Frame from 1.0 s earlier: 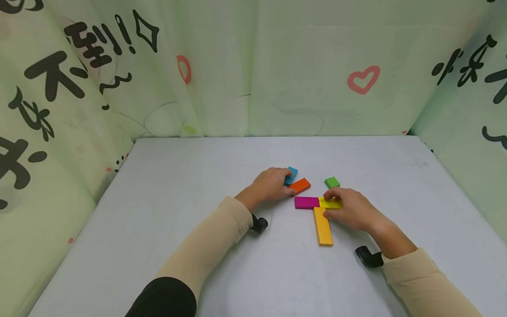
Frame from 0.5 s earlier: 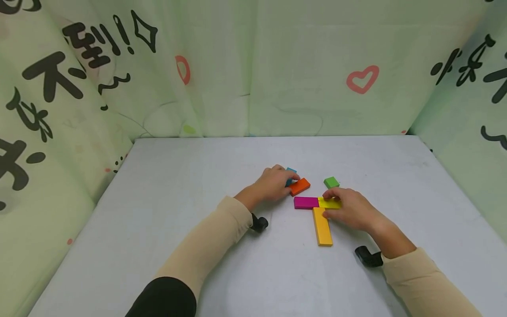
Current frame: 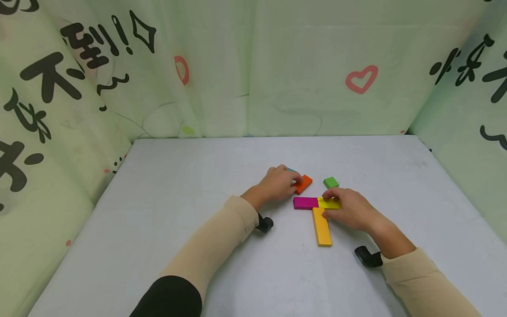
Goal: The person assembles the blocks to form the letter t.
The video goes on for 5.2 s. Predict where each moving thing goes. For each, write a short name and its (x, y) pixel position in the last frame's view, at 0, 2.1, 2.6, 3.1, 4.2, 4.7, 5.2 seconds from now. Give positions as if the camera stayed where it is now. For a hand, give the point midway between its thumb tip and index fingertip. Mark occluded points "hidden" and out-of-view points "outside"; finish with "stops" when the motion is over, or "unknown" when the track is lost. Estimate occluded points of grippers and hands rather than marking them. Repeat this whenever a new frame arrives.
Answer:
orange-red block: (303, 184) (308, 184) (310, 183) (313, 186) stops
left hand: (305, 185) (313, 180) (314, 181) (317, 183) (318, 187) (313, 188) (313, 190)

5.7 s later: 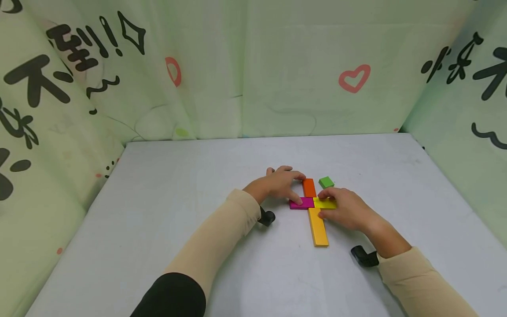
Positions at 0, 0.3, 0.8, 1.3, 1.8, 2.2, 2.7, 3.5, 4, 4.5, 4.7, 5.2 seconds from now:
small green block: (326, 182) (326, 182) (326, 182) (326, 182) (326, 182) (326, 182) (326, 182) (326, 182) (327, 183) (330, 182) (331, 189) (335, 211)
left hand: (309, 190) (309, 189) (307, 182) (303, 179) (308, 188) (315, 198) (318, 201) stops
right hand: (322, 205) (323, 205) (322, 205) (322, 205) (322, 205) (322, 205) (322, 204) (331, 182) (332, 181) (334, 182) (335, 189) (339, 211)

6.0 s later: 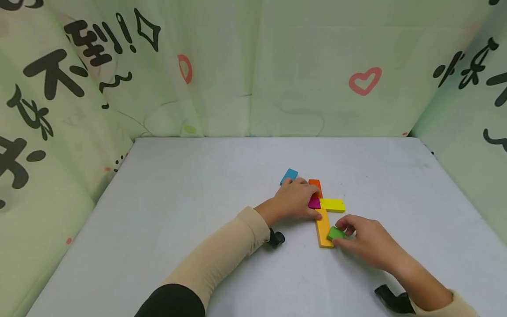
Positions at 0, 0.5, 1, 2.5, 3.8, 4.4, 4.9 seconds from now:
small green block: (336, 234) (337, 242) (338, 248) (336, 256) stops
right hand: (338, 233) (339, 242) (340, 248) (338, 255) (336, 256) (339, 257) (341, 238)

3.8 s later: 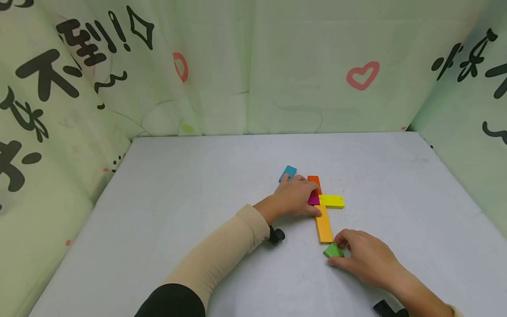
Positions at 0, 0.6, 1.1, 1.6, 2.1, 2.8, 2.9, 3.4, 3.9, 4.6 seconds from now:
left hand: (324, 203) (324, 202) (324, 202) (324, 203) (323, 201) (301, 173) (299, 173) (290, 171) (290, 172) (289, 176)
right hand: (336, 253) (338, 253) (340, 234) (335, 212) stops

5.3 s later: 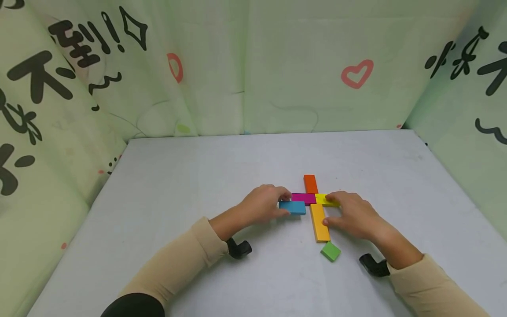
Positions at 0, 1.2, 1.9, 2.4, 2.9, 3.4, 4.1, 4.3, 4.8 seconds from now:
blue block: (292, 208) (317, 257) (325, 264) (329, 264) (340, 258) (350, 259) (360, 261) stops
left hand: (296, 206) (319, 253) (327, 259) (331, 259) (342, 254) (351, 254) (361, 258) (361, 259) (354, 256)
right hand: (328, 210) (328, 209) (321, 203) stops

